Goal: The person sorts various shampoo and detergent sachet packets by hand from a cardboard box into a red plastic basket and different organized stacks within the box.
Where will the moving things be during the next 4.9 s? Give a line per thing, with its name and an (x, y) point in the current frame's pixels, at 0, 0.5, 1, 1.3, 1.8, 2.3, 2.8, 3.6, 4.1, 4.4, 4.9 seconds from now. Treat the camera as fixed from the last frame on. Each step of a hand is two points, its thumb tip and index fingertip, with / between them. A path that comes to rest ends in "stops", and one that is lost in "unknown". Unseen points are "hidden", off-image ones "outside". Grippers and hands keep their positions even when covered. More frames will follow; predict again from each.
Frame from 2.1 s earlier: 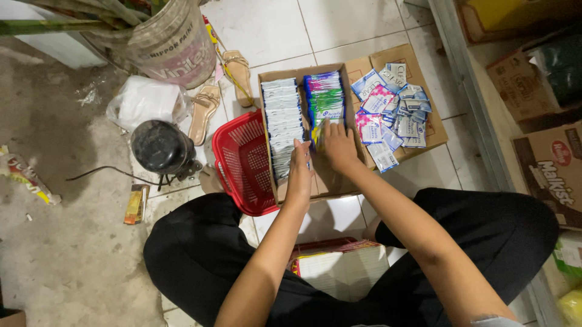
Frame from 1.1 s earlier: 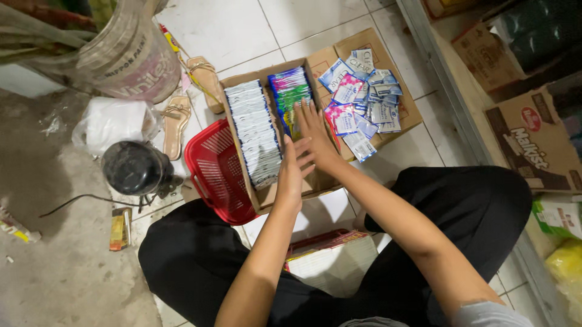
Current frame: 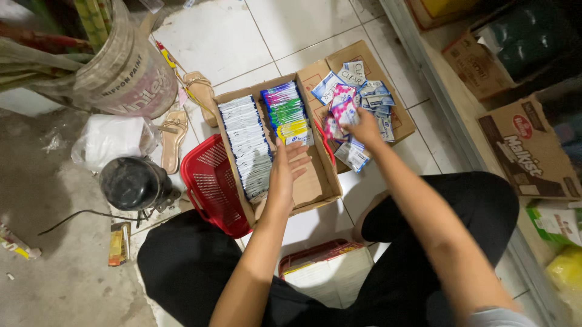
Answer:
pink and blue sachet bundle: (343, 113) (325, 136) (292, 145) (282, 145) (296, 148) (291, 155) (296, 170) (285, 154) (299, 153) (302, 156) (308, 159)
pink and white sachet: (338, 100) (338, 100) (338, 100) (338, 100) (338, 100) (335, 98) (314, 159) hidden hidden hidden hidden
yellow and white sachet: (353, 156) (353, 156) (353, 156) (353, 156) (353, 156) (353, 156) (353, 156) (353, 156) (353, 156) (353, 156) (339, 140)
left hand: (278, 143)/(302, 145) (284, 140)/(298, 136) (288, 131)/(258, 113) (264, 121)/(275, 116) (288, 123)/(301, 117) (290, 132)/(295, 117) (292, 140)/(298, 126) (294, 138)/(301, 133) (307, 138)/(305, 127) (310, 142)/(306, 131) (317, 145)/(313, 132)
right hand: (343, 128)/(351, 113) (331, 144)/(329, 125) (293, 165)/(290, 146) (326, 100)/(324, 93) (344, 118)/(347, 87) (338, 94)/(345, 97) (316, 154)/(317, 148) (282, 186)/(275, 106) (359, 130)/(368, 102) (353, 166)/(355, 140) (346, 148)/(349, 133)

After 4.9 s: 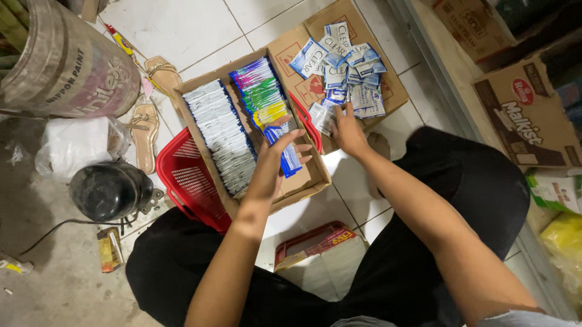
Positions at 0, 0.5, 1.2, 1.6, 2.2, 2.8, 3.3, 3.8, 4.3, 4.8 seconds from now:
pink and blue sachet bundle: (285, 150) (282, 151) (280, 149) (277, 148) (269, 144) (238, 142) (225, 145) (227, 149) (238, 147) (264, 134)
yellow and white sachet: (323, 118) (327, 113) (333, 122) (332, 105) (294, 141) (288, 121) (268, 116) (272, 114) (273, 107) (273, 107)
left hand: (292, 133)/(289, 116) (290, 133)/(288, 116) (289, 130)/(287, 115) (277, 126)/(284, 115) (293, 142)/(284, 107) (244, 123)/(233, 113) (227, 126)/(216, 113) (229, 129)/(221, 117) (243, 127)/(234, 114) (263, 112)/(265, 99)
right hand: (332, 125)/(333, 109) (335, 125)/(341, 115) (335, 133)/(346, 113) (344, 109)/(348, 104) (305, 125)/(303, 97) (298, 115)/(298, 106) (282, 129)/(278, 118) (284, 127)/(276, 111) (285, 138)/(263, 112) (298, 129)/(295, 97)

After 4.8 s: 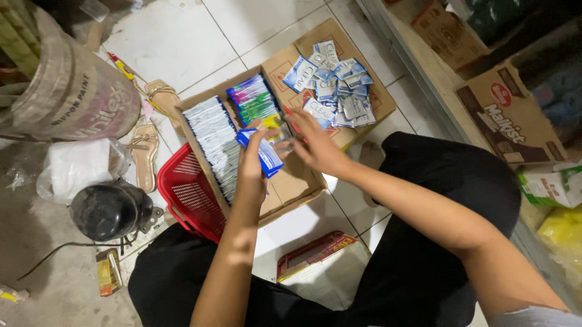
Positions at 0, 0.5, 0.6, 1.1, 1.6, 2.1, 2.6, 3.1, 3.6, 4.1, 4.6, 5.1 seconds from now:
pink and blue sachet bundle: (261, 152) (274, 160) (274, 159) (271, 158) (274, 162) (275, 154) (265, 152) (247, 160) (261, 158) (257, 157) (258, 155) (252, 153)
blue-edged white and green sachet bunch: (339, 106) (339, 106) (339, 106) (354, 108) (345, 119) (342, 113) (290, 150) (262, 152) (275, 154) (273, 156) (273, 153) (271, 149)
left hand: (259, 131)/(260, 119) (273, 136)/(278, 129) (271, 135)/(276, 128) (269, 136)/(275, 128) (273, 140)/(277, 129) (279, 138)/(277, 123) (268, 133)/(276, 124) (260, 146)/(257, 135) (281, 155)/(271, 137) (263, 139)/(265, 130) (227, 135)/(262, 123) (270, 154)/(253, 149)
right hand: (294, 145)/(288, 116) (341, 118)/(360, 90) (343, 108)/(370, 88) (346, 117)/(357, 111) (346, 113)/(347, 111) (348, 106)/(349, 100) (318, 124)/(311, 117) (300, 116)/(295, 111) (298, 120)/(295, 110) (293, 136)/(287, 128) (297, 129)/(291, 119) (297, 125)/(290, 112)

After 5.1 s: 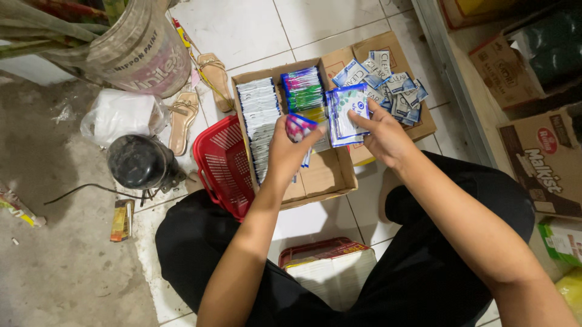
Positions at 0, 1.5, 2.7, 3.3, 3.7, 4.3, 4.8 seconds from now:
pink and blue sachet bundle: (300, 130) (275, 131) (274, 132) (279, 131) stops
blue-edged white and green sachet bunch: (348, 115) (310, 160) stops
left hand: (318, 134)/(300, 127) (254, 112)/(263, 107) (261, 109)/(268, 109) (266, 108)/(273, 108) stops
right hand: (352, 113)/(347, 99) (319, 171)/(313, 150) (308, 75)/(304, 69) (314, 81)/(303, 69) (312, 78)/(306, 71) (312, 76)/(308, 66) (310, 74)/(305, 69)

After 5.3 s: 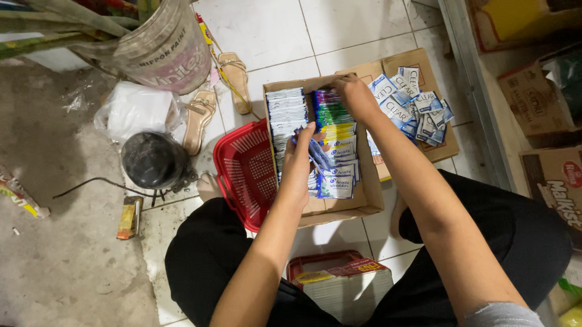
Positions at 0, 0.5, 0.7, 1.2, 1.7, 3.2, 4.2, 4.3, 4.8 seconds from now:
blue-edged white and green sachet bunch: (337, 179) (337, 179) (337, 179) (337, 179) (337, 179) (333, 187) (330, 167) stops
left hand: (309, 127)/(314, 129) (314, 128)/(318, 129) (315, 127)/(318, 129) (315, 128)/(318, 130) (315, 128)/(319, 130) (293, 125)/(297, 120) (296, 124)/(302, 122) stops
right hand: (336, 91)/(332, 86) (341, 92)/(334, 88) (338, 91)/(336, 88) (343, 94)/(333, 89) (336, 92)/(335, 92) (340, 201)/(334, 160) (340, 176)/(336, 147) (342, 173)/(337, 148) (337, 157)/(324, 136)

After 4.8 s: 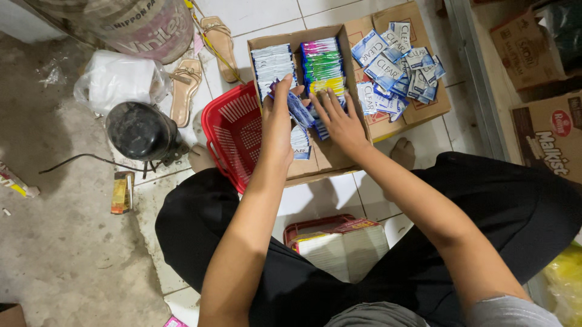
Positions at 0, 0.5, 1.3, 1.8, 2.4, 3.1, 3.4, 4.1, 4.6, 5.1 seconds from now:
pink and blue sachet bundle: (297, 108) (299, 109) (296, 113) (297, 114) (318, 110) (337, 117) (327, 127) (374, 43) (346, 22) (350, 20)
blue-edged white and green sachet bunch: (322, 124) (329, 117) (341, 105) stops
left hand: (286, 80)/(291, 80) (289, 80)/(293, 80) (286, 85)/(287, 82) (286, 83)/(290, 82) (313, 78)/(320, 83) (320, 98)/(322, 95) (306, 111)/(312, 110) (328, 102)/(316, 71) (332, 82)/(315, 57) (330, 86)/(317, 60)
right hand: (329, 119)/(314, 96) (325, 121)/(314, 102) (324, 125)/(306, 108) (323, 126)/(306, 107) (329, 124)/(323, 93) (336, 124)/(343, 112) (326, 132)/(332, 120) (377, 47)/(381, 40) (348, 28)/(350, 22) (351, 24)/(355, 19)

